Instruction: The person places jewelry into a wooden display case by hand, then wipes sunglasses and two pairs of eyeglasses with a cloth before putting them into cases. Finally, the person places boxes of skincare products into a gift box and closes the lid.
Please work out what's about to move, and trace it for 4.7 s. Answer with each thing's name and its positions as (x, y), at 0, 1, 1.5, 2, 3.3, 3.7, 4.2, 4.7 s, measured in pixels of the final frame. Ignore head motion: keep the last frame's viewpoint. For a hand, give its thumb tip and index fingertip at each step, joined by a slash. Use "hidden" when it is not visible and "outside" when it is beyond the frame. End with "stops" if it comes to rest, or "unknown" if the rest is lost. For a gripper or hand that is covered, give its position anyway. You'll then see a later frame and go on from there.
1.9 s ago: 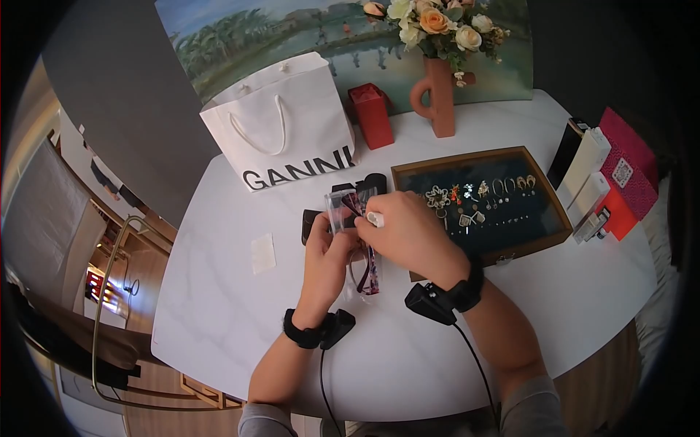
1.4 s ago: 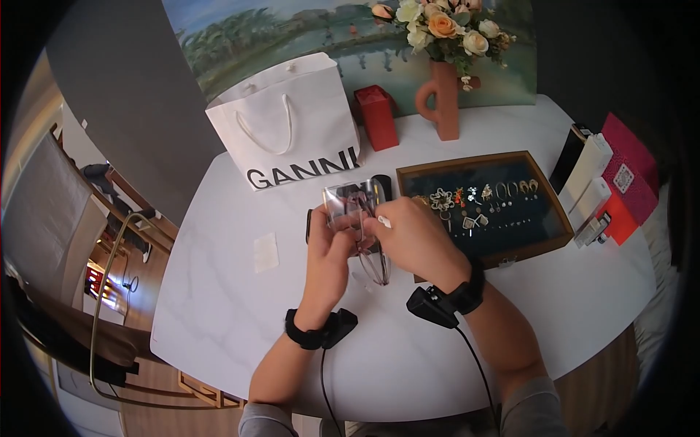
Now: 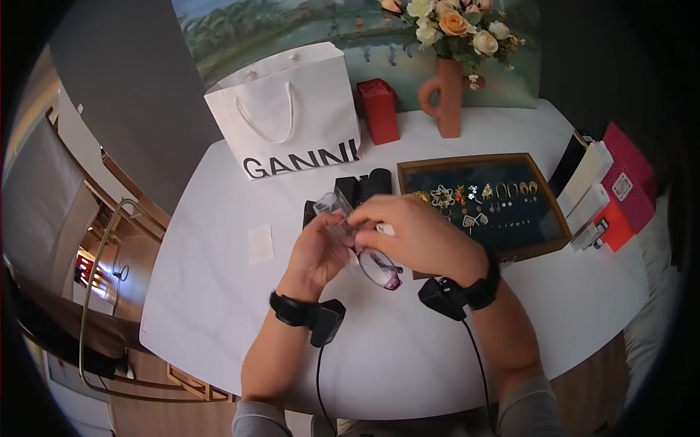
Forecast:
purple-framed eyeglasses: (362, 249) (310, 199) (300, 193) (320, 185) (313, 189) (311, 192) (318, 186) (318, 187)
clear plastic glasses case: (341, 224) (308, 206) (301, 197) (317, 185) (317, 194) (313, 194) (318, 187) (318, 189)
white wiping cloth: (385, 229) (371, 234) (372, 233) (405, 195) (393, 216) (391, 227) (401, 222) (401, 226)
left hand: (340, 214)/(351, 208) (297, 198)/(322, 192) (286, 191)/(308, 181) (296, 187)/(319, 171) (311, 214)/(339, 186) (311, 213)/(338, 181) (322, 205)/(336, 181) (318, 197)/(330, 187)
right hand: (371, 224)/(363, 212) (365, 221)/(357, 212) (358, 226)/(341, 204) (370, 187)/(379, 174) (366, 200)/(371, 183) (361, 208)/(366, 195) (371, 198)/(378, 184) (374, 203)/(381, 191)

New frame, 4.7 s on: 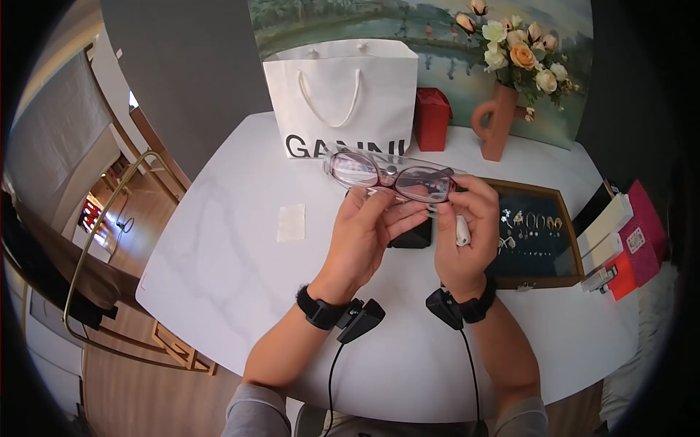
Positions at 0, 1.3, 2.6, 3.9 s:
purple-framed eyeglasses: (390, 177) (379, 167) (381, 175) (378, 185)
clear plastic glasses case: (390, 178) (379, 174) (383, 177) (377, 185)
white wiping cloth: (463, 231) (457, 219) (449, 221) (450, 217)
left hand: (389, 187)/(400, 179) (377, 178)/(393, 173) (363, 181)/(384, 188) (364, 182)/(384, 186)
right hand: (440, 204)/(453, 194) (434, 199)/(439, 186) (428, 204)/(435, 190) (434, 200)/(432, 182)

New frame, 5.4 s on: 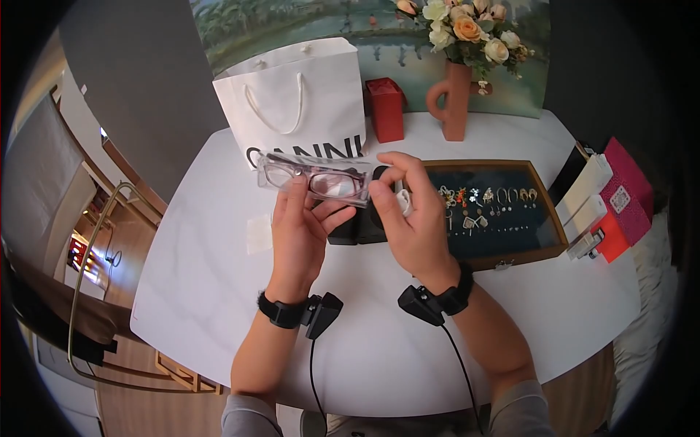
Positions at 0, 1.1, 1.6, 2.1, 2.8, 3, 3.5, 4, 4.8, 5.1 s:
purple-framed eyeglasses: (313, 179) (315, 186) (312, 187) (315, 190) (301, 187) (301, 187) (287, 193) (283, 194) (295, 195) (285, 194)
clear plastic glasses case: (314, 179) (315, 186) (312, 187) (315, 190) (301, 187) (301, 187) (287, 191) (283, 192) (295, 193) (284, 191)
white wiping cloth: (404, 202) (405, 211) (396, 215) (396, 214) (387, 224) (390, 225) (395, 225) (390, 224) (400, 228) (406, 214)
left hand: (299, 179)/(321, 171) (301, 173)/(331, 168) (298, 175)/(332, 175) (303, 176)/(337, 174) (289, 173)/(324, 169) (286, 173)/(314, 168) (294, 180)/(302, 175) (305, 185)/(285, 173) (309, 179)/(322, 177) (299, 180)/(305, 169)
right hand: (374, 187)/(382, 164) (375, 192)/(375, 179) (368, 200)/(363, 172) (367, 201)/(372, 172) (342, 222)/(355, 167) (347, 222)/(353, 171) (359, 208)/(362, 182) (351, 208)/(360, 184) (361, 215)/(362, 190) (365, 204)/(365, 174)

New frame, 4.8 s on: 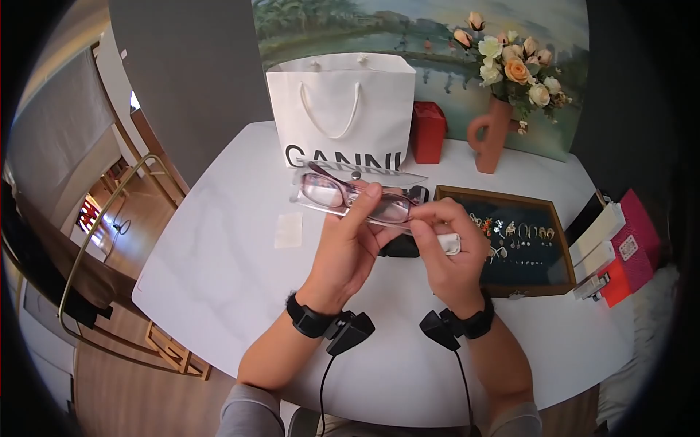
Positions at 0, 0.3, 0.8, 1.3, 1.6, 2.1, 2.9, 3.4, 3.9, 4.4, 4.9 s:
purple-framed eyeglasses: (357, 199) (347, 196) (352, 193) (370, 200) (368, 197) (346, 188) (347, 193) (353, 199) (356, 203) (361, 194) (359, 197)
clear plastic glasses case: (357, 197) (347, 192) (352, 191) (372, 198) (368, 199) (351, 202) (348, 200) (353, 201) (356, 203) (359, 191) (357, 195)
white wiping cloth: (448, 244) (455, 233) (451, 240) (470, 234) (454, 246) (440, 251) (421, 258) (436, 242) (427, 251) (431, 247) (425, 255)
left hand: (373, 186)/(382, 186) (367, 185)/(369, 176) (360, 182)/(373, 177) (370, 181)/(393, 188) (357, 181)/(387, 185) (338, 174)/(369, 183) (339, 188)/(368, 181) (349, 184)/(367, 181) (335, 187)/(368, 182) (375, 196)/(379, 163) (378, 198)/(374, 168)
right hand: (414, 227)/(421, 205) (421, 218)/(423, 191) (411, 233)/(415, 197) (434, 213)/(438, 212) (418, 230)/(430, 216) (383, 262)/(389, 254) (390, 245)/(402, 236) (403, 225)/(407, 200) (384, 251)/(403, 208) (397, 234)/(410, 204) (391, 247)/(395, 210)

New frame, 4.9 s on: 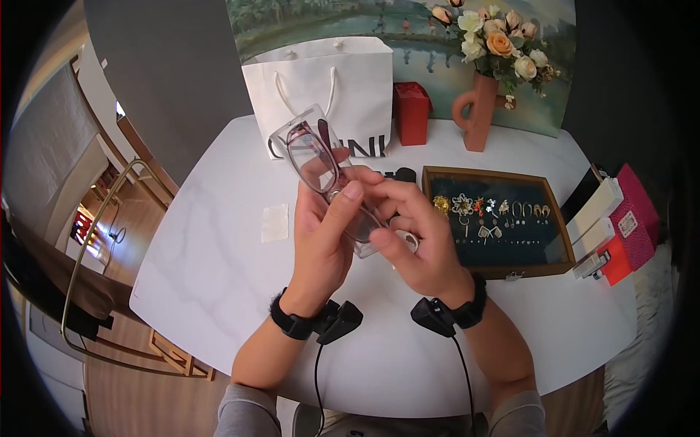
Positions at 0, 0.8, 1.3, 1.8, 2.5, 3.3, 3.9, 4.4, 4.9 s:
purple-framed eyeglasses: (334, 184) (389, 205) (394, 201) (302, 200) (323, 200) stops
clear plastic glasses case: (331, 181) (389, 205) (393, 202) (302, 200) (323, 200) stops
white wiping cloth: (407, 240) (424, 262) (422, 232) (341, 285) (329, 311) (343, 280) (339, 280) (323, 278) (276, 211)
left hand: (350, 183)/(347, 151) (376, 191)/(392, 162) (376, 190)/(399, 170) (298, 181)/(296, 179) (318, 208)/(307, 200) (327, 248)/(327, 243) (329, 267)/(324, 260) (285, 219)/(295, 230) (275, 197)/(283, 203)
right hand: (369, 234)/(371, 194) (397, 213)/(381, 205) (388, 220)/(388, 199) (328, 293)/(330, 290) (320, 304)/(323, 304) (340, 282)/(327, 268) (344, 259)/(329, 262) (329, 279)/(315, 280) (326, 288)/(319, 287)

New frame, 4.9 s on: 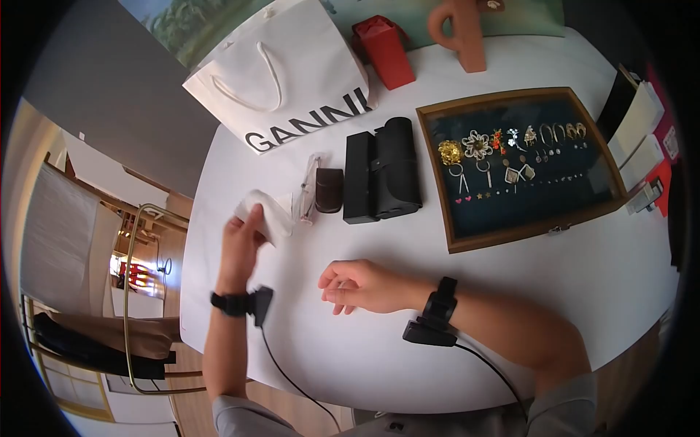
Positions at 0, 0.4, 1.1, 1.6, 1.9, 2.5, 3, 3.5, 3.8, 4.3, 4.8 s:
red gift box with shredded paper: (663, 193) (663, 193) (663, 193) (663, 193) (663, 193) (663, 193) (663, 193) hidden hidden hidden (528, 331)
left hand: (255, 206)/(267, 207) (276, 203)/(279, 207) (284, 214)/(280, 197) (491, 374)/(506, 340) (529, 376)/(547, 357) (514, 393)/(531, 364) (512, 398)/(533, 369) (510, 408)/(537, 381) (506, 403)/(537, 388) outside/(592, 349) (422, 337)/(439, 289)

